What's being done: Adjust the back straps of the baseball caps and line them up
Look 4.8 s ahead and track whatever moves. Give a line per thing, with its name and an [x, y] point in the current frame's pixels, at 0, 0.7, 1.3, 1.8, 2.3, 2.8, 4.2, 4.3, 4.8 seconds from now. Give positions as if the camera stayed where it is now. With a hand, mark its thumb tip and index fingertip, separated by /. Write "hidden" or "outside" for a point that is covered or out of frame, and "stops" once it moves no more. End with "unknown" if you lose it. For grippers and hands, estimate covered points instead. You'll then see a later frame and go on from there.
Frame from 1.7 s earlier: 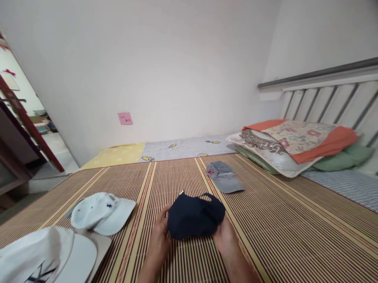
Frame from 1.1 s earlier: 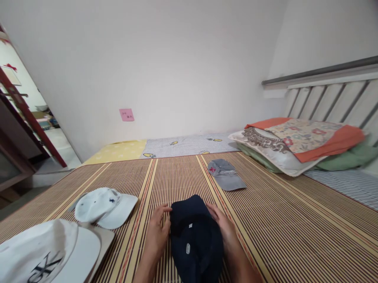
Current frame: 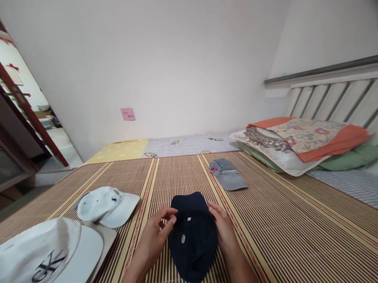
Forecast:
right hand: [208, 206]/[207, 201] [208, 205]/[206, 203] [210, 204]/[207, 203] [210, 201]/[208, 200] [197, 241]/[193, 232] [201, 245]/[197, 241] [213, 203]/[211, 203] [206, 204]/[205, 204] [197, 237]/[194, 228]

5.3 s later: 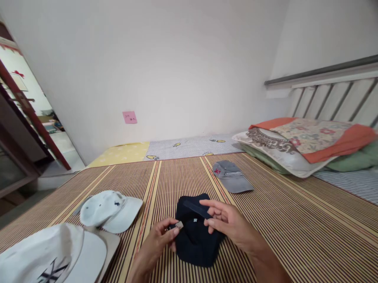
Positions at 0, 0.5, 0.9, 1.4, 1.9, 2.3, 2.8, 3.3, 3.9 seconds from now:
left hand: [181, 227]/[182, 230] [181, 227]/[184, 232] [180, 230]/[179, 235] [181, 232]/[180, 237] [181, 231]/[181, 238] [182, 232]/[182, 238] stops
right hand: [208, 221]/[199, 204] [207, 218]/[198, 208] [199, 228]/[195, 230] [198, 229]/[195, 230] [201, 231]/[196, 233] [200, 236]/[193, 238] [195, 237]/[193, 240] [192, 241]/[190, 241] [212, 244]/[207, 236]

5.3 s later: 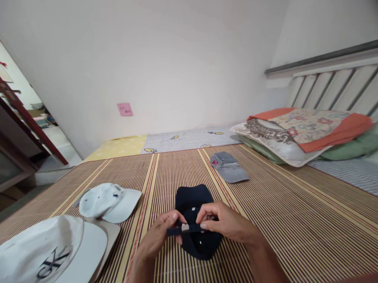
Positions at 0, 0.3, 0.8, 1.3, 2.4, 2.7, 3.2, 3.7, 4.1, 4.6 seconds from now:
left hand: [180, 212]/[186, 226] [176, 217]/[185, 221] [185, 231]/[181, 228] [185, 234]/[184, 224] [178, 224]/[186, 223] [186, 231]/[184, 227] [185, 229]/[183, 228] [185, 225]/[181, 231] [184, 230]/[182, 232] [184, 228]/[182, 228]
right hand: [203, 226]/[198, 227] [206, 221]/[203, 220] [213, 220]/[207, 218] [203, 231]/[197, 230] [201, 226]/[196, 228] [200, 226]/[196, 228] [203, 221]/[200, 227] [210, 224]/[206, 221] [213, 223]/[208, 223] [213, 227]/[208, 223]

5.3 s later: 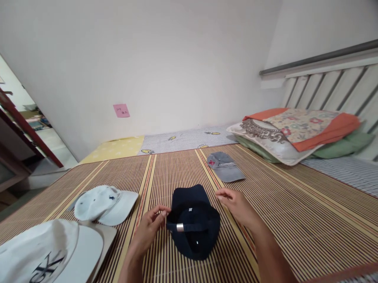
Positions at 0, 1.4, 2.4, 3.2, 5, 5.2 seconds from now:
navy baseball cap: [194, 222] [195, 222] [196, 245] [195, 254] [202, 243] [200, 242]
left hand: [169, 211]/[171, 213] [175, 220]/[178, 216] [167, 233]/[168, 239] [153, 233]/[158, 239] [157, 218]/[165, 208] [160, 219]/[161, 212]
right hand: [217, 197]/[214, 196] [209, 214]/[203, 208] [222, 253]/[213, 232] [230, 255]/[225, 239] [231, 210]/[218, 214] [225, 204]/[211, 213]

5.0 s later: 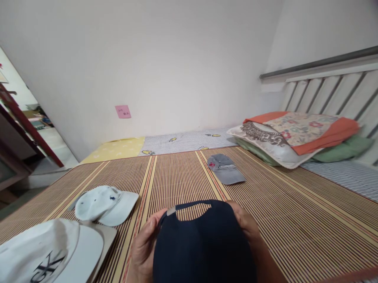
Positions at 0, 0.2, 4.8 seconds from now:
navy baseball cap: [202, 244] [201, 243] [198, 228]
left hand: [158, 219]/[166, 209] [161, 219]/[163, 212] [169, 204]/[185, 193]
right hand: [232, 211]/[218, 216] [226, 206]/[211, 215] [227, 186]/[205, 184]

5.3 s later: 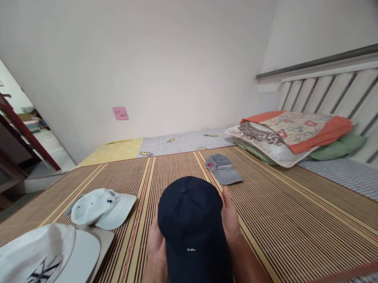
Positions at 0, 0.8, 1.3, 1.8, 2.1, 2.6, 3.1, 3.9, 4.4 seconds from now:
navy baseball cap: [193, 230] [192, 227] [214, 212] [221, 204] [194, 190] [178, 191] [181, 192] [191, 166] [194, 169]
left hand: [163, 203]/[180, 193] [158, 203]/[169, 192] [193, 219]/[198, 207] [207, 228]/[206, 216] [184, 216]/[181, 207] [176, 214]/[171, 206] [173, 214]/[165, 210] [186, 173]/[187, 173] [186, 178]/[187, 178]
right hand: [222, 186]/[199, 183] [208, 188]/[192, 188] [233, 180]/[212, 179] [246, 178]/[227, 176] [228, 178]/[214, 179] [237, 179]/[233, 179] [239, 177]/[236, 177] [254, 173]/[251, 172] [254, 172]/[250, 172]

